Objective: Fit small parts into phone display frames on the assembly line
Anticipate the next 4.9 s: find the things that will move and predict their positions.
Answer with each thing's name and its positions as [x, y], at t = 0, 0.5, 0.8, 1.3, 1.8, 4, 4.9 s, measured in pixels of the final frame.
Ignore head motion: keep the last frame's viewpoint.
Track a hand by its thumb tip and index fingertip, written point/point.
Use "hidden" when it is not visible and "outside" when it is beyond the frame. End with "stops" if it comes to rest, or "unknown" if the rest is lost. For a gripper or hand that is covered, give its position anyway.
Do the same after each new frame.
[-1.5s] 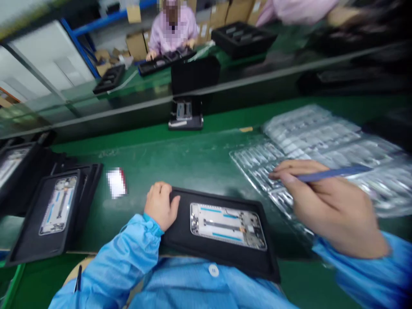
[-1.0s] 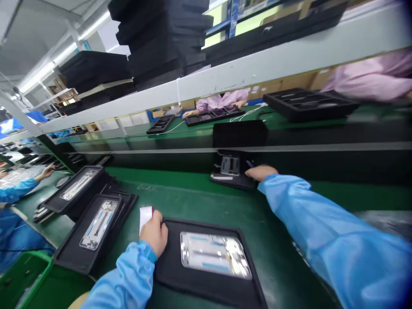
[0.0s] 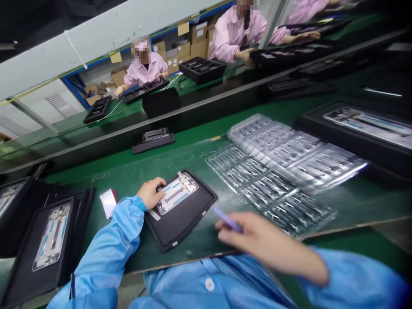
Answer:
blue plastic pry tool: [227, 220] [226, 165] [228, 166] [236, 160] [246, 154] hidden [213, 209]
black taped tray with phone frame: [180, 209] [213, 219] [210, 224] stops
left hand: [163, 194]/[165, 185] [194, 196]/[200, 190] [188, 193]/[191, 191] [189, 198]/[191, 197] [203, 200]/[204, 197] [235, 165]/[241, 159] [199, 203]/[201, 201]
right hand: [216, 224]/[219, 224] [229, 172]/[234, 173] [230, 172]/[235, 172] [235, 165]/[240, 167] [243, 164]/[243, 163] unknown

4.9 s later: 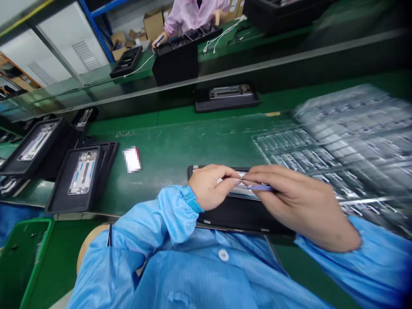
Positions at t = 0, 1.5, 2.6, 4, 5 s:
blue plastic pry tool: [259, 187] [240, 193] [238, 178] hidden [277, 184]
left hand: [236, 177]/[238, 177] [214, 197]/[212, 180] stops
right hand: [255, 181]/[239, 180] [243, 187]/[234, 184] [238, 177]/[235, 181] unknown

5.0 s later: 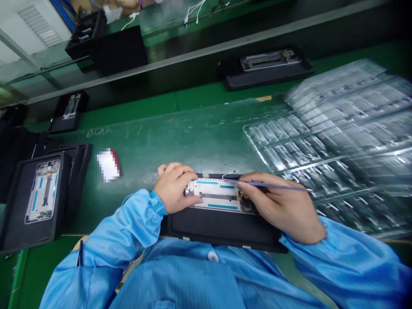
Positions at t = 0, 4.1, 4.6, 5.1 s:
blue plastic pry tool: [272, 185] [332, 118] [242, 169] [234, 190]
left hand: [202, 200]/[197, 179] [229, 189]/[228, 180] [220, 188]/[222, 188] [225, 198]/[214, 179]
right hand: [240, 181]/[239, 184] [280, 139]/[281, 138] [222, 187]/[222, 180] [236, 184]/[225, 185]

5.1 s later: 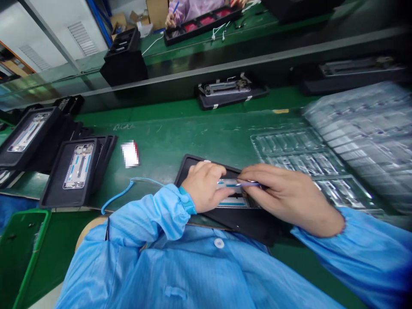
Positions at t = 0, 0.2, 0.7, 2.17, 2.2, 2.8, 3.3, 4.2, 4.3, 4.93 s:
blue plastic pry tool: [243, 185] [241, 193] [239, 198] [239, 184] [236, 185] [297, 181] [280, 198] [270, 201] [272, 201] [276, 204]
left hand: [234, 194]/[225, 177] [221, 212]/[218, 186] [216, 212]/[221, 193] [213, 210]/[217, 188] [213, 210]/[217, 188] [213, 210]/[215, 189] [212, 211]/[214, 191] [213, 211]/[212, 193] stops
right hand: [245, 179]/[236, 180] [244, 186]/[233, 185] [242, 190]/[231, 188] [236, 184]/[229, 184] [235, 184]/[229, 184] [268, 183]/[260, 187] [247, 190]/[247, 191] [242, 192]/[239, 193] stops

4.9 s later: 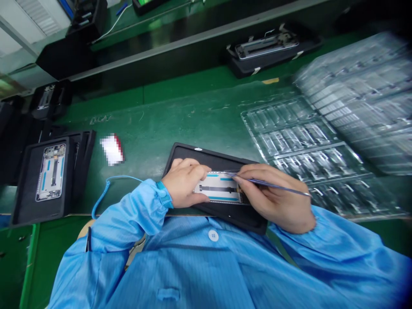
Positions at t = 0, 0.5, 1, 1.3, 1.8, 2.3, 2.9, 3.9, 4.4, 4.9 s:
blue plastic pry tool: [270, 185] [270, 181] [270, 182] [274, 182] [207, 114] [166, 73] [290, 91] [294, 119] [378, 84] [355, 104]
black tray with phone frame: [218, 188] [218, 188] [218, 188] [218, 188] [200, 164] [147, 50] [199, 2] stops
black tray with phone frame: [45, 179] [45, 179] [45, 179] [45, 179] [45, 179] [54, 180] [181, 167] [211, 168] stops
left hand: [207, 199]/[203, 181] [206, 199]/[204, 182] [206, 199]/[205, 182] [207, 194]/[204, 182] [158, 161]/[157, 156] [80, 184]/[72, 183] [167, 192]/[172, 189] [201, 189]/[197, 187] [206, 172]/[205, 175] [242, 162]/[241, 156]
right hand: [235, 178]/[234, 179] [234, 175]/[234, 177] [234, 178]/[234, 179] [244, 180]/[241, 180] unknown

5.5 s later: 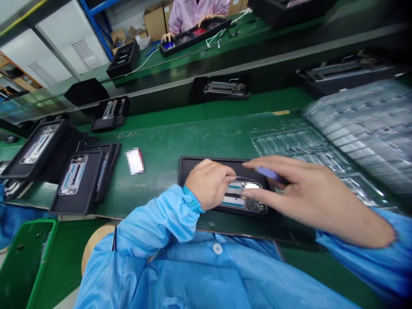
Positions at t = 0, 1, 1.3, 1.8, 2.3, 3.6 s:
blue plastic pry tool: [269, 174] [238, 196] [238, 196] [236, 198] [272, 179] [273, 179]
left hand: [236, 176]/[234, 179] [223, 193]/[223, 182] [224, 193]/[222, 182] [221, 191]/[220, 181] stops
right hand: [241, 180]/[240, 167] [241, 184]/[231, 183] [241, 185]/[231, 183] [245, 190]/[232, 183] [243, 178]/[243, 180] [244, 177]/[244, 182]

